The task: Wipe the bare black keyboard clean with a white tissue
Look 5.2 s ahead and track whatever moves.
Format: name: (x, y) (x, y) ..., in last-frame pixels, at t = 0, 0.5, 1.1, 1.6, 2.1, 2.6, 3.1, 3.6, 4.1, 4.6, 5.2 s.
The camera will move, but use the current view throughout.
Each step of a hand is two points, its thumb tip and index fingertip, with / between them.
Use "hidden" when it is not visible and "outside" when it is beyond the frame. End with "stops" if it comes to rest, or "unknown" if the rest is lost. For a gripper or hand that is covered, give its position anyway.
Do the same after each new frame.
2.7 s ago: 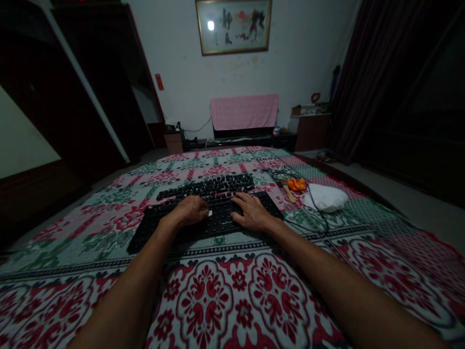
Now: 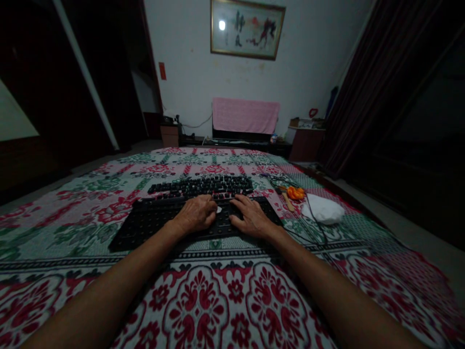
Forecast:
small white tissue wad: (219, 209) (221, 213) (219, 214) (225, 214) (226, 214) (228, 213) (227, 215) (228, 216) (229, 217) hidden hidden
left hand: (213, 212)/(215, 211) (215, 211)/(216, 212) (214, 215)/(215, 215) (219, 214)/(220, 217) (221, 214)/(222, 217) (221, 213)/(222, 215) (220, 216)/(223, 218) (220, 218)/(224, 220) (222, 217)/(226, 218) (216, 220)/(217, 224) (216, 220)/(217, 223)

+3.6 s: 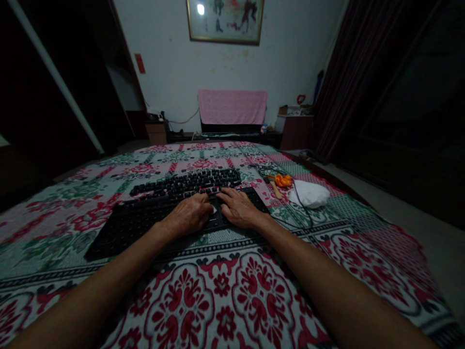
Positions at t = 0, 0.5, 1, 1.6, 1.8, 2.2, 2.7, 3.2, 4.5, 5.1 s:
small white tissue wad: (214, 210) (215, 211) hidden hidden hidden hidden (217, 214) (217, 217) (208, 203) (207, 200)
left hand: (206, 213)/(211, 215) (207, 212)/(212, 212) (201, 215)/(203, 219) (201, 216)/(203, 218) (205, 211)/(210, 213) (205, 212)/(208, 214) (211, 212)/(210, 217) (207, 215)/(211, 218) (204, 206)/(206, 208) (208, 194)/(209, 198)
right hand: (223, 206)/(217, 196) (223, 206)/(217, 196) (223, 206)/(217, 195) (223, 206)/(217, 195) (223, 206)/(217, 196) (224, 206)/(217, 196) (223, 206)/(216, 196) (223, 206)/(217, 196) (223, 206)/(216, 195) (207, 205)/(208, 200)

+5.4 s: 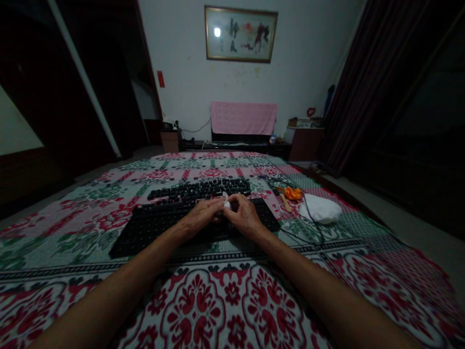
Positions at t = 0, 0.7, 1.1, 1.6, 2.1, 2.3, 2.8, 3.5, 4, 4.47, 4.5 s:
small white tissue wad: (227, 204) (229, 206) (229, 208) (230, 211) (230, 214) (225, 211) (219, 218) (209, 228) (221, 226) (224, 224) (226, 221)
left hand: (226, 204)/(230, 202) (210, 213)/(217, 211) (208, 213)/(215, 212) (208, 214)/(216, 213) (208, 214)/(216, 212) (207, 214)/(216, 212) (206, 214)/(216, 213) (198, 209)/(204, 206) stops
right hand: (225, 207)/(227, 204) (231, 207)/(229, 204) (228, 211)/(229, 214) (231, 218)/(230, 223) (234, 213)/(232, 218) (231, 211)/(227, 208) (231, 225)/(231, 229) (217, 231)/(218, 235) (229, 227)/(225, 229) (234, 223)/(231, 226) (236, 221)/(232, 223)

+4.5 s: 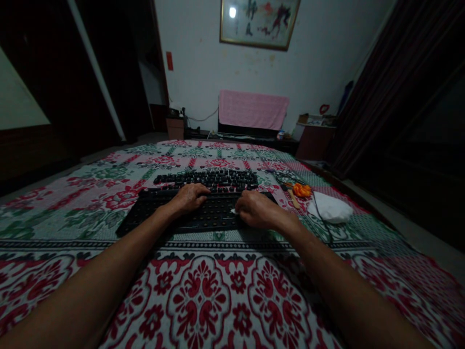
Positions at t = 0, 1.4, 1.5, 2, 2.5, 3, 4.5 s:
small white tissue wad: (233, 211) (234, 221) (234, 221) (230, 221) (226, 222) (221, 222) (225, 222)
right hand: (244, 212)/(239, 214) (242, 221)/(241, 226) (243, 222)/(241, 227) (223, 223)/(223, 228) (234, 222)/(237, 229) (231, 222)/(229, 226) (232, 222)/(228, 223)

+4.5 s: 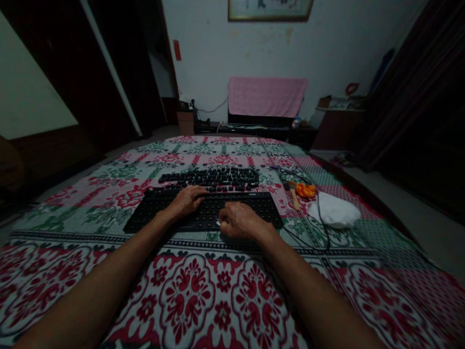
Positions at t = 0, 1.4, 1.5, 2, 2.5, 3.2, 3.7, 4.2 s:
small white tissue wad: (219, 223) (218, 214) (212, 215) (219, 220) (211, 221) (211, 220) (212, 220) (230, 212)
right hand: (225, 224)/(222, 224) (227, 216)/(220, 216) (222, 217)/(216, 217) (226, 220)/(221, 220) (220, 223)/(216, 223) (219, 223)/(215, 223) (223, 222)/(217, 222) (238, 211)/(234, 213)

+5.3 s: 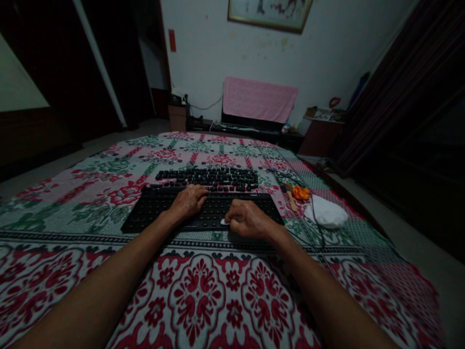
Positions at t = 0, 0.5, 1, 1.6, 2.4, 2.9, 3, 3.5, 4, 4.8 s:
small white tissue wad: (224, 222) (224, 225) (225, 226) (225, 225) (228, 224) (219, 217) (217, 222) (216, 218) (222, 219) (212, 209)
right hand: (233, 222)/(226, 224) (230, 224)/(226, 225) (232, 224)/(228, 226) (234, 223)/(229, 225) (235, 221)/(232, 225) (231, 220)/(224, 220) (228, 222)/(222, 223) (227, 220)/(220, 220) (228, 219)/(224, 218) (221, 210)/(216, 210)

